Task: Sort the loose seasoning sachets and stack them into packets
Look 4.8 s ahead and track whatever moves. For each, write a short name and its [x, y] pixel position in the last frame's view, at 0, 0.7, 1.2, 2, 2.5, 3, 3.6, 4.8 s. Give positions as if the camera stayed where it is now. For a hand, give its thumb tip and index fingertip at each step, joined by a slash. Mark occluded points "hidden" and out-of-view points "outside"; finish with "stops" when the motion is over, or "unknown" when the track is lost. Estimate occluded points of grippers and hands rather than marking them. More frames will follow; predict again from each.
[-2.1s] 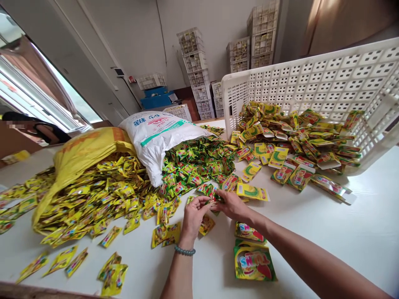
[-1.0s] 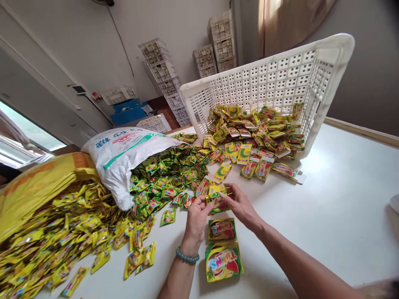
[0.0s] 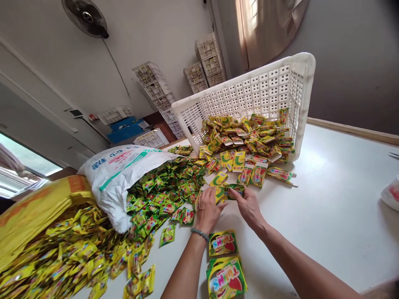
green seasoning sachet: [235, 191] [228, 197] [213, 218] [216, 210] hidden hidden hidden hidden
yellow-green printed packet box: [218, 195] [191, 189] [191, 212] [210, 233] [208, 231] [208, 229] [206, 232] [206, 234]
left hand: [225, 203]/[218, 189] [192, 190]/[191, 183] [186, 212]/[185, 206] [214, 224]/[213, 215] [211, 218]/[208, 210] [203, 216]/[202, 207] [207, 220]/[203, 210] [203, 218]/[202, 213]
right hand: [231, 187]/[230, 188] [225, 194]/[225, 196] [214, 212]/[214, 213] [214, 209]/[217, 210] [212, 209]/[212, 216] [209, 213]/[209, 214] [210, 213]/[210, 222] [210, 215]/[205, 219]

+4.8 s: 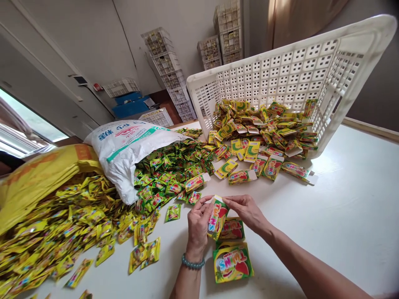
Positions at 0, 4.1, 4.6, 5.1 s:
yellow-green printed packet box: [217, 218] hidden hidden [221, 226]
yellow-green printed packet box: [195, 183] hidden [185, 192] [196, 208]

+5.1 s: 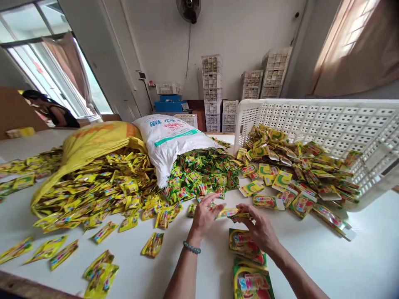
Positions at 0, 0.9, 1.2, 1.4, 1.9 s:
yellow-green printed packet box: [229, 213] [237, 216] [241, 218] [240, 219] [236, 226]
left hand: [227, 205]/[223, 196] [237, 213]/[234, 206] [245, 223]/[242, 214] [244, 226]/[241, 215] [244, 221]/[239, 216]
right hand: [241, 216]/[237, 214] [253, 204]/[256, 208] [253, 206]/[252, 203] [253, 206]/[252, 202] [246, 213]/[244, 208]

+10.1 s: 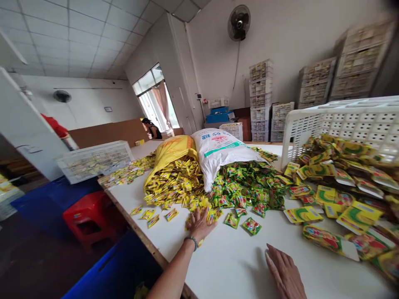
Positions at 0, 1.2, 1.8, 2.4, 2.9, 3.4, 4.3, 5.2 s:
green seasoning sachet: [251, 226] [296, 257] [282, 262] [273, 272] [294, 253] [290, 255] [283, 258] [277, 250]
yellow seasoning sachet: hidden hidden [234, 246] [271, 280] [294, 254] hidden hidden hidden
yellow-green printed packet box: [326, 240] [326, 240] [326, 240] [326, 240] [326, 240] [298, 239] [271, 275] [275, 273]
yellow-green printed packet box: hidden outside outside outside outside [381, 270] [338, 277] [338, 277]
left hand: [215, 224]/[206, 209] [251, 228]/[253, 223] [238, 250]/[230, 246] [281, 267]/[275, 264] [284, 259]/[268, 240] [293, 248]/[291, 222] [277, 261]/[265, 261] [283, 265]/[272, 252]
right hand: [267, 259]/[265, 248] [304, 256]/[301, 260] [292, 265]/[283, 261] [277, 272]/[276, 255] [303, 251]/[308, 258] unknown

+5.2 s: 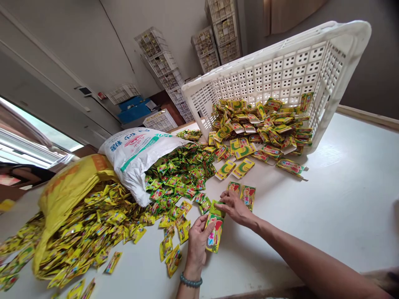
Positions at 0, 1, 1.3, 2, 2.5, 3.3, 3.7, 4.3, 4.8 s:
yellow-green printed packet box: [214, 232] [207, 228] [209, 234] [210, 238] [209, 241] [220, 259] stops
green seasoning sachet: [205, 205] [205, 205] [205, 205] [205, 205] [205, 205] [205, 205] [211, 208] [214, 213] [219, 202]
yellow seasoning sachet: hidden hidden hidden hidden hidden [180, 231] [180, 231] [186, 230] [211, 206]
left hand: [216, 222]/[211, 216] [205, 217]/[196, 210] [208, 221]/[203, 214] [210, 223]/[202, 216] [207, 224]/[200, 218] [210, 222]/[208, 212] [210, 212]/[213, 208] [193, 226]/[185, 230] [216, 210]/[210, 204]
right hand: [213, 205]/[217, 209] [209, 213]/[209, 212] [209, 219]/[210, 219] [209, 218]/[211, 219] [211, 221]/[211, 223] [213, 213]/[211, 213] [215, 211]/[214, 205] [211, 215]/[214, 216] [213, 204]/[217, 205]

